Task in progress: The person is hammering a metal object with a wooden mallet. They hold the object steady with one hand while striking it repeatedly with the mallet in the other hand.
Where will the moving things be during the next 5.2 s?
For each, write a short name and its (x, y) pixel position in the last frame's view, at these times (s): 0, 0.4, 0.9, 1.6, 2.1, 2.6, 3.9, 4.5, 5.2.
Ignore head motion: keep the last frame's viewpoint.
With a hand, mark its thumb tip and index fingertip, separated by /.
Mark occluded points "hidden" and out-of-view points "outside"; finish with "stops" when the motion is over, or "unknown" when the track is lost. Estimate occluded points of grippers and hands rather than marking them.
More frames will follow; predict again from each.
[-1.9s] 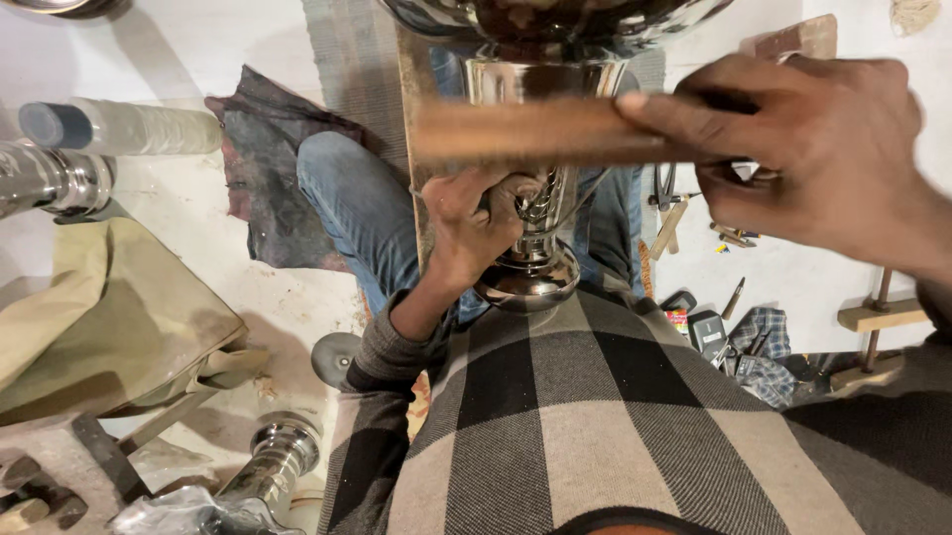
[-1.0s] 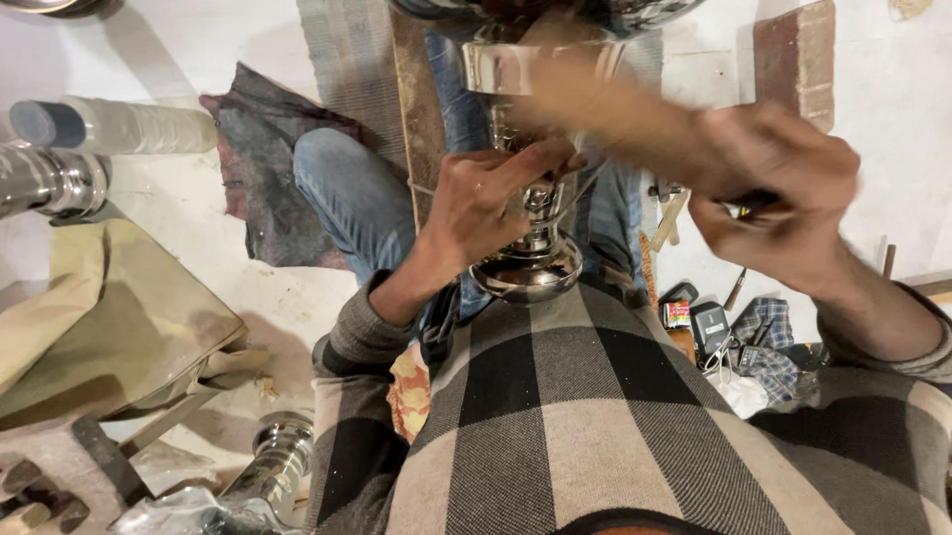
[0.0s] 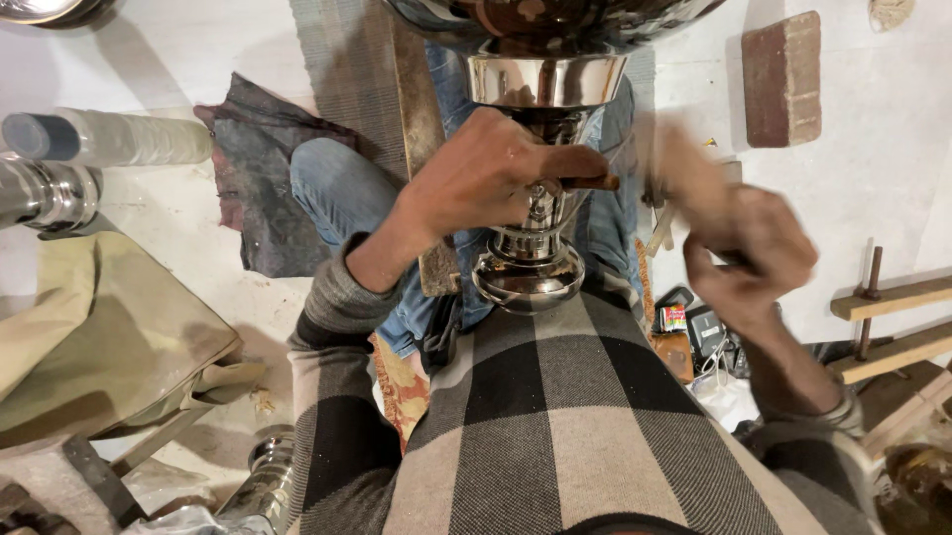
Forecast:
wooden mallet stick: (707, 196) (677, 127) (562, 52) (546, 117) (517, 117) (647, 157) (713, 248) (699, 165) (662, 32)
small engraving chisel: (588, 181) (566, 162) (520, 157) (516, 178) (517, 175) (582, 131) (608, 189) (571, 148) (536, 135)
left hand: (521, 170)/(600, 159) (511, 169)/(564, 149) (507, 164)/(524, 150) (507, 172)/(518, 167) (511, 173)/(518, 171) (536, 145)/(589, 119) (562, 159)/(626, 178) (519, 142)/(577, 132) (508, 163)/(538, 140)
right hand: (699, 223)/(711, 209) (718, 197)/(711, 138) (706, 128)/(641, 44) (671, 130)/(564, 80) (665, 144)/(557, 79) (609, 222)/(615, 209) (666, 256)/(687, 240) (734, 226)/(757, 165) (740, 134)/(698, 43)

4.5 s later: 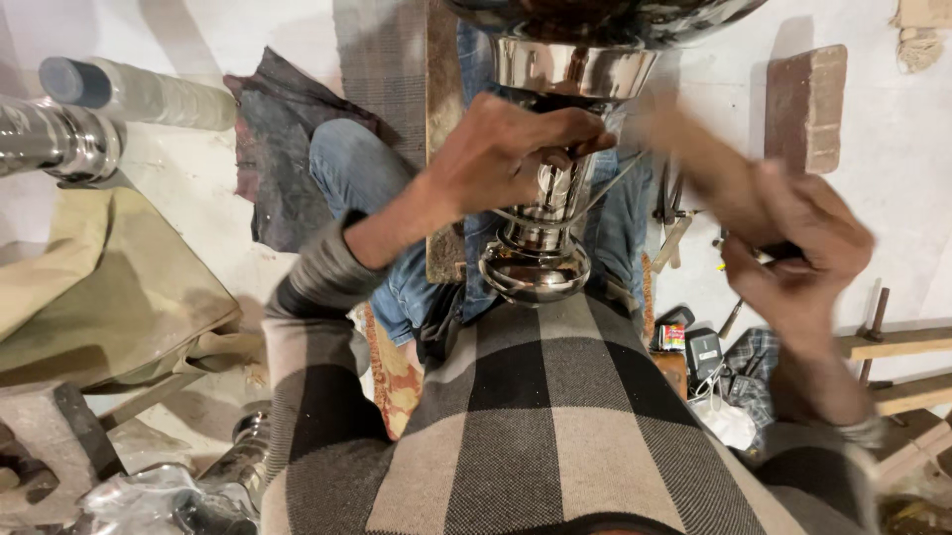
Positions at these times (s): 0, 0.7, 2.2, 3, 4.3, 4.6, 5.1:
wooden mallet stick: (714, 175) (692, 41) (641, 15) (771, 207) (610, 87) (733, 192) (764, 500)
small engraving chisel: (592, 146) (560, 130) (540, 131) (615, 166) (480, 146) (351, 195) (370, 280)
left hand: (542, 136)/(600, 130) (530, 155)/(562, 134) (534, 137)/(536, 116) (543, 159)/(623, 147) (491, 138)/(481, 114) (348, 163)/(349, 172) (394, 255)/(389, 260)
right hand: (741, 237)/(770, 179) (756, 146)/(725, 53) (714, 119)/outside (726, 247)/(779, 220) (722, 132)/(674, 56) (658, 227)/(664, 216) (806, 511)/(740, 515)

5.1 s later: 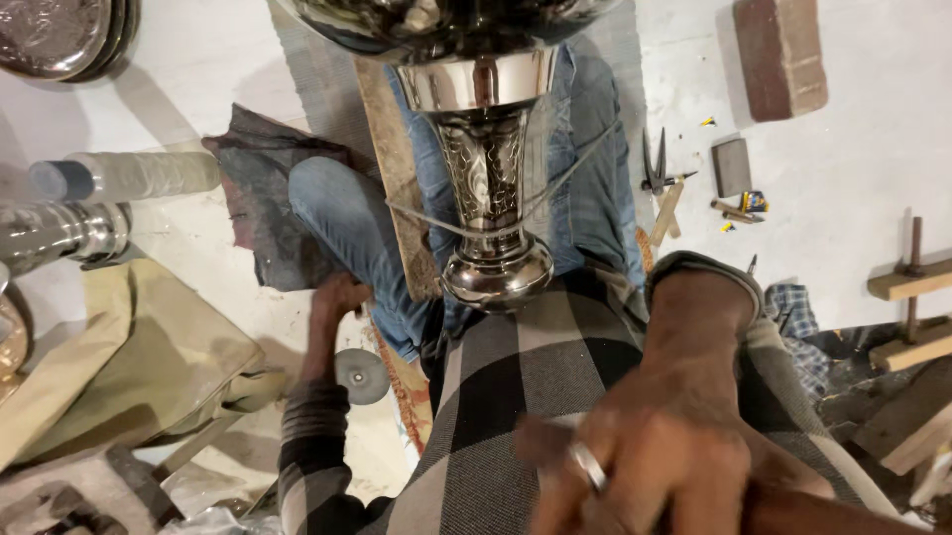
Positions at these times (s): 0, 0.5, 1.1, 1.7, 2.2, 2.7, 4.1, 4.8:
wooden mallet stick: (699, 498) (674, 461) (776, 237) (712, 51) hidden hidden (610, 174) (666, 166)
small engraving chisel: (359, 305) hidden hidden hidden (370, 296) (378, 209) hidden (596, 122)
large engraved metal vase: (476, 82) (476, 82) (476, 82) (476, 82) (475, 66) (473, 48) stops
left hand: (376, 276)/(375, 281) (372, 271)/(369, 268) (394, 307)/(382, 300) (435, 370)/(430, 370) (377, 293)/(390, 288) (398, 225)/(380, 191) (501, 121)/(584, 109) (570, 117)/(583, 98)
right hand: (732, 510)/(685, 515) (799, 496)/(799, 510) (732, 262)/(740, 252) (689, 12)/outside unknown

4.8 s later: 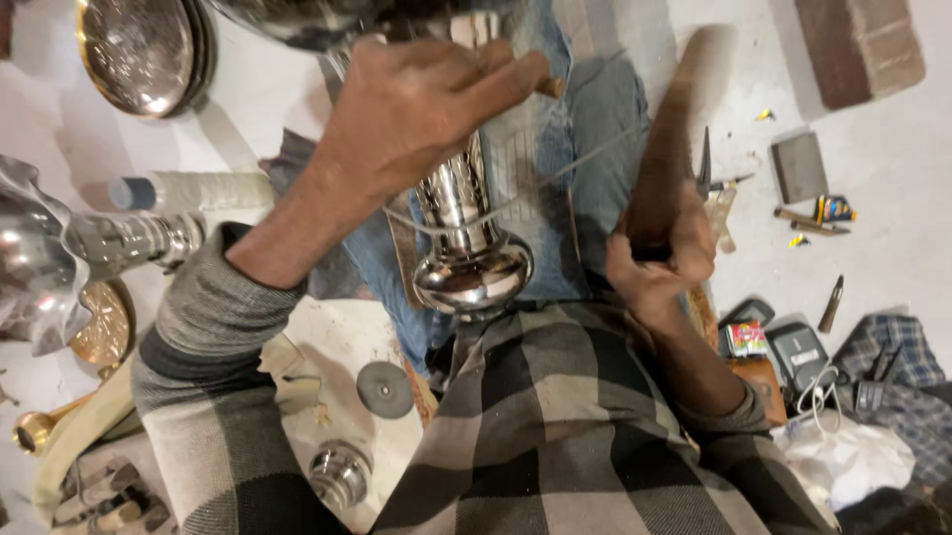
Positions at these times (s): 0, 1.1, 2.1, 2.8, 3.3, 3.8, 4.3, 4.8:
wooden mallet stick: (672, 149) (697, 94) (652, 136) (615, 36) (599, 110) (603, 114) (586, 30) (640, 68)
small engraving chisel: (544, 86) (532, 49) (532, 77) (511, 41) (512, 43) (500, 67) (486, 52) (484, 38)
left hand: (512, 83)/(526, 60) (466, 65)/(519, 39) (472, 62)/(524, 56) (447, 65)/(493, 37) (437, 55)/(503, 22) (470, 70)/(515, 54) (432, 77)/(467, 46) (419, 53)/(468, 26)
right hand: (633, 226)/(679, 194) (632, 201)/(682, 128) (626, 208)/(674, 156) (628, 171)/(664, 74) (613, 207)/(639, 132) (629, 193)/(661, 131) (646, 143)/(655, 41) (632, 196)/(669, 102)

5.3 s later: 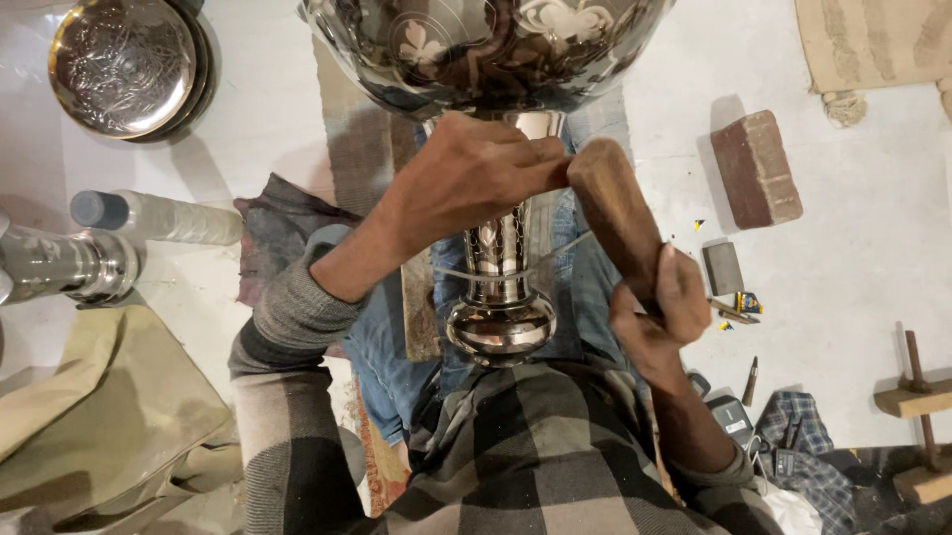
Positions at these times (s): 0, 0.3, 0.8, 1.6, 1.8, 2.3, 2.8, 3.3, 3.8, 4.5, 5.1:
wooden mallet stick: (622, 223) (707, 178) (641, 139) (685, 214) (668, 165) (592, 162) (640, 203) (537, 163) (572, 160) (686, 201) (531, 143)
small engraving chisel: (565, 171) (572, 169) (564, 157) (561, 181) (552, 170) (549, 171) (546, 172) hidden hidden (510, 182) hidden
left hand: (554, 165)/(581, 157) (534, 161)/(568, 150) (514, 162)/(549, 144) (540, 172)/(557, 155) (513, 161)/(541, 155) (489, 178)/(522, 156) (506, 158)/(540, 150) (472, 181)/(496, 159) (479, 172)/(506, 157) (487, 168)/(503, 163) (456, 179)/(474, 163)
right hand: (630, 283)/(671, 250) (662, 274)/(705, 213) (658, 234)/(680, 153) (652, 263)/(671, 220) (663, 256)/(693, 190) (652, 241)/(656, 173) (640, 275)/(674, 232) (639, 241)/(618, 172) (645, 252)/(641, 179) (668, 255)/(692, 210) (593, 214)/(545, 142)

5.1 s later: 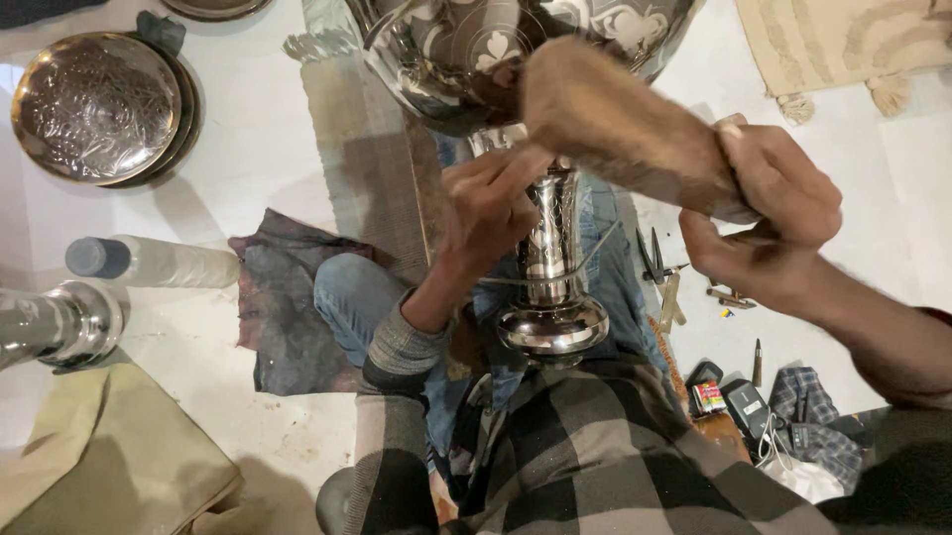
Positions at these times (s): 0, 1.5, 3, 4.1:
wooden mallet stick: (640, 131) (586, 143) (626, 155) (612, 144)
left hand: (509, 186)/(530, 168) (513, 181)/(529, 164) (503, 172)/(519, 147) (486, 183)/(488, 177)
right hand: (690, 193)/(676, 123) (674, 189)/(636, 124) (719, 205)/(748, 173) (739, 170)/(746, 137)

